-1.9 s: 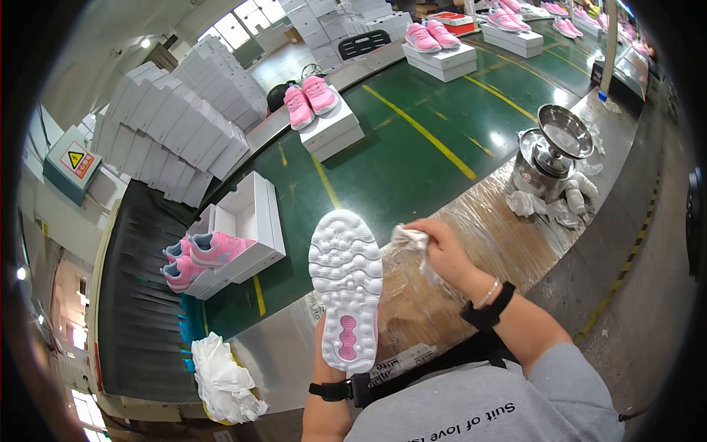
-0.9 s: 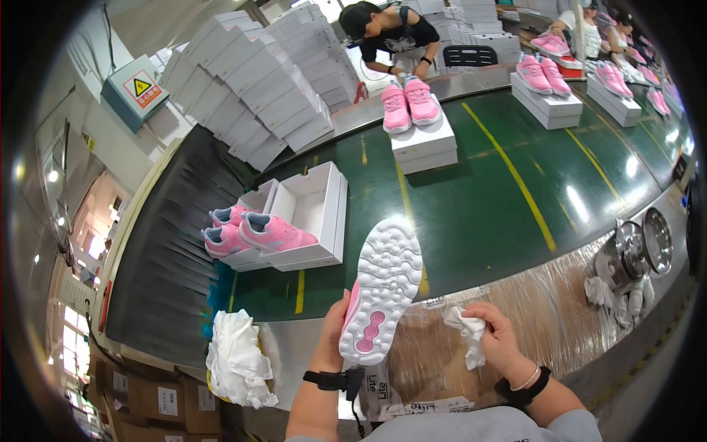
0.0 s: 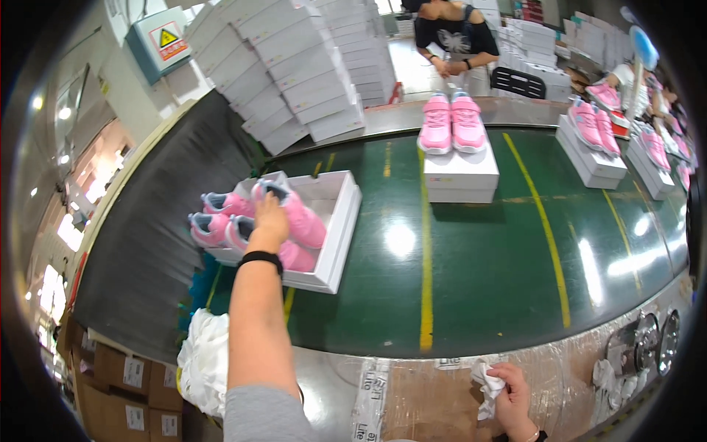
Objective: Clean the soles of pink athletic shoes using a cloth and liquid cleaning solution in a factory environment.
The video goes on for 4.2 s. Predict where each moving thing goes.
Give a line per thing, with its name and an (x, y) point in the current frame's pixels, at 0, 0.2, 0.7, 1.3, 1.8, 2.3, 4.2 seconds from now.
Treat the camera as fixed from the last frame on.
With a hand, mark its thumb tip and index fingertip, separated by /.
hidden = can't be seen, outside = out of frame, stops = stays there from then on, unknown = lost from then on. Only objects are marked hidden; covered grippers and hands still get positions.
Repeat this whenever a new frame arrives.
white cleaning cloth: (486, 387) (488, 386) (524, 388) (566, 379) (582, 379) (660, 339) hidden
pink athletic shoe: (293, 215) (246, 225) stops
pair of pink athletic shoes: (452, 125) (452, 125) (452, 125) (447, 126) (488, 175) (499, 219) (311, 378)
white shoebox: (460, 170) (460, 170) (460, 170) (455, 168) (494, 224) (496, 272) (450, 278)
left hand: (282, 222)/(281, 215) (285, 236)/(283, 225) (405, 226)/(393, 217) (438, 167)/(432, 177) (467, 237)/(462, 243) (462, 290)/(458, 295) (298, 353)/(301, 345)
right hand: (500, 386)/(492, 375) (501, 385)/(491, 375) (534, 389)/(531, 376) (570, 380)/(575, 368) (587, 385)/(592, 364) (663, 345)/(665, 328) (663, 322)/(661, 311)

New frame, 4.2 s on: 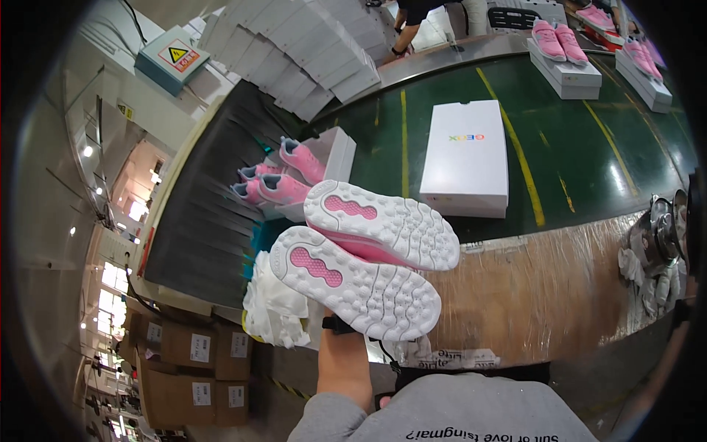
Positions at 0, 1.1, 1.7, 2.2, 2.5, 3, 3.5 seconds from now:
white cleaning cloth: hidden hidden hidden (626, 289) (570, 301) (548, 314) (553, 304)
pair of pink athletic shoes: (367, 254) (405, 278) (443, 269) (510, 277) (500, 281) (503, 282) (506, 283)
left hand: (356, 252)/(358, 248) (392, 264)/(393, 257) (411, 265)/(411, 258) (460, 267)/(460, 259) (449, 285)/(450, 276) unknown

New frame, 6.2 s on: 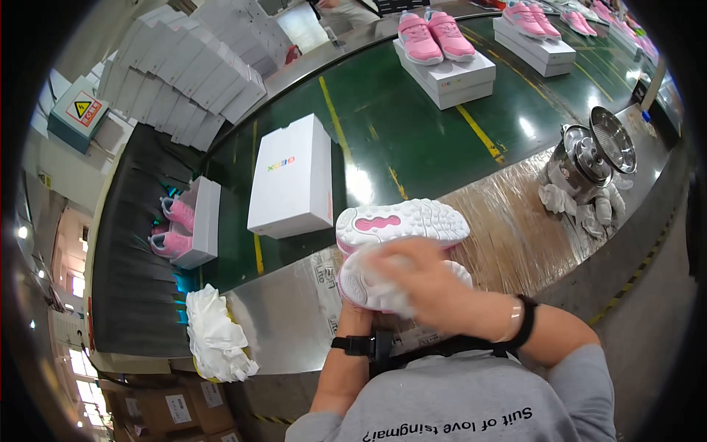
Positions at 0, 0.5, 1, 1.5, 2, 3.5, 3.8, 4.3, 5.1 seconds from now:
white cleaning cloth: (387, 282) (327, 238) (384, 228) (435, 257) (469, 253) (493, 237) (513, 226) (517, 212) (482, 234)
pair of pink athletic shoes: (403, 252) (405, 260) (404, 265) (380, 241) (241, 187) (236, 164) stops
white shoebox: (291, 177) (291, 177) (291, 177) (291, 177) (291, 177) (269, 174) (262, 176) stops
pink athletic shoe: (419, 39) (419, 39) (419, 39) (419, 39) (419, 39) (419, 39) (419, 39) (382, 51) (419, 195)
left hand: (373, 262)/(381, 248) (380, 259)/(382, 244) (363, 259)/(375, 245) (345, 247)/(362, 235) (201, 168)/(212, 160) (263, 195)/(279, 195) (365, 94)/(341, 89) (378, 63)/(338, 56) (366, 207)/(403, 192)
right hand: (401, 293)/(375, 270) (354, 244)/(314, 226) (407, 234)/(379, 213) (444, 264)/(433, 238) (486, 253)/(468, 232) (510, 242)/(495, 218) (528, 232)/(516, 206) (533, 225)/(522, 199) (496, 245)/(483, 211)

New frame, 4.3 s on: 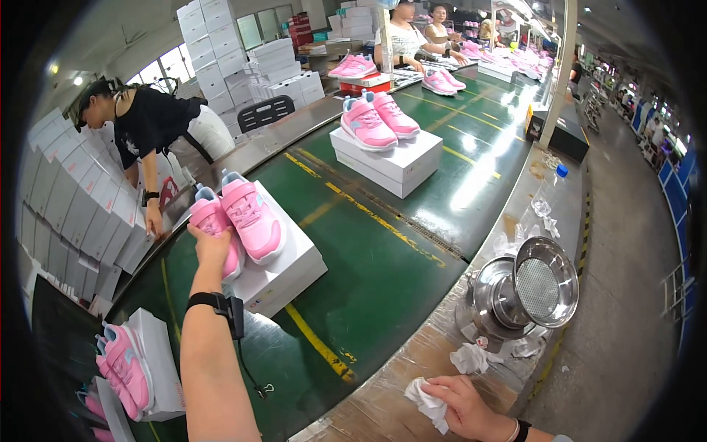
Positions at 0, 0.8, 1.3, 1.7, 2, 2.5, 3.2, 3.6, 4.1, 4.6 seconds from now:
white cleaning cloth: (428, 401) outside outside outside outside outside outside (446, 383) (581, 329) (623, 214)
pink athletic shoe: (215, 234) outside outside outside outside outside (390, 413) (469, 345) (205, 366) (176, 264)
left hand: (228, 228)/(186, 224) outside/(285, 430) outside/(290, 438) outside outside outside (331, 394)/(357, 367) (383, 364)/(420, 333) (225, 347)/(237, 324) (206, 272)/(159, 274)
right hand: (451, 404)/(429, 388) outside outside outside outside outside outside (484, 403)/(461, 412) (585, 328)/(588, 315) (630, 204)/(622, 188)

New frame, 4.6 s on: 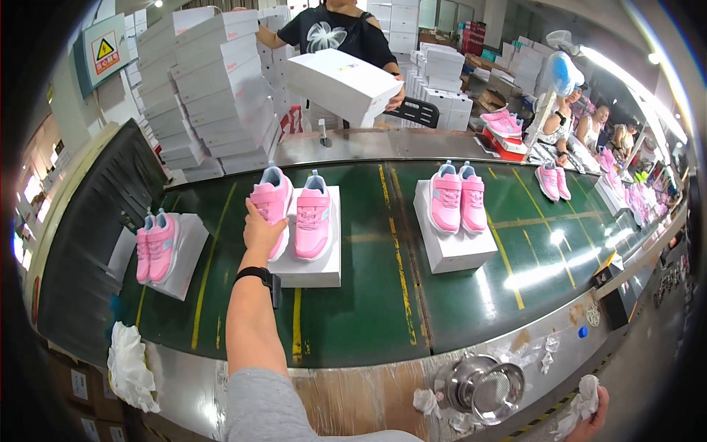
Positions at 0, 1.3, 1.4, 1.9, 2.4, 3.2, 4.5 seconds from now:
white cleaning cloth: (579, 406) (511, 386) (545, 370) (413, 437) (487, 287) (382, 333) (526, 288)
pink athletic shoe: (313, 218) (493, 415) (490, 425) (453, 391) (411, 356) (372, 319) (376, 343)
left hand: (288, 224)/(250, 200) (483, 397)/(509, 386) (482, 403)/(509, 393) (420, 394)/(453, 385) (373, 359)/(415, 359) (377, 340)/(380, 320) (357, 346)/(382, 347)
right hand: (589, 404)/(595, 388) (520, 399)/(519, 392) (532, 388)/(532, 379) (440, 441)/outside (490, 295)/(483, 274) (403, 336)/(375, 320) (535, 298)/(524, 280)

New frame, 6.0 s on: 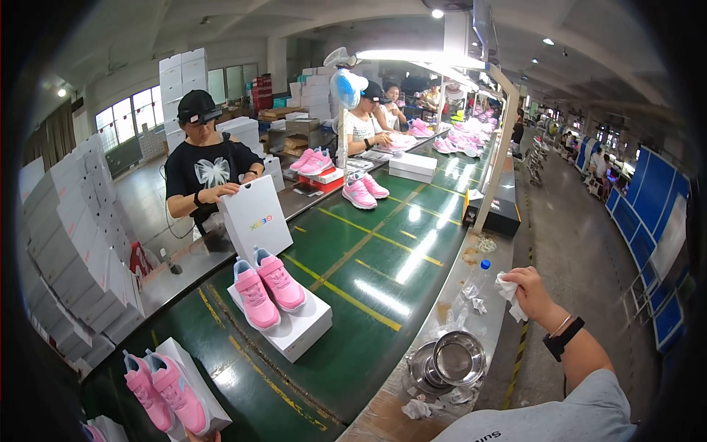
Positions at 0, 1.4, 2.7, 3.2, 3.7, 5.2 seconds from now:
white cleaning cloth: (510, 296) (515, 295) (587, 315) (575, 286) (568, 238) (538, 185)
pink athletic shoe: (147, 390) outside hidden hidden hidden hidden
pink athletic shoe: (178, 392) outside hidden hidden hidden hidden
white shoebox: (196, 392) outside hidden hidden hidden hidden
clear plastic bottle with blue cap: (481, 277) (481, 277) (475, 275) (499, 248) (537, 171) (462, 139)
left hand: (201, 426)/(189, 421) outside (474, 287)/(448, 291) (492, 267)/(476, 260) (530, 184)/(521, 179) (459, 142)/(451, 141)
right hand: (520, 286)/(505, 279) (520, 291)/(511, 284) (591, 312)/(587, 306) (577, 283)/(575, 280) (570, 236)/(567, 233) (538, 184)/(536, 182)

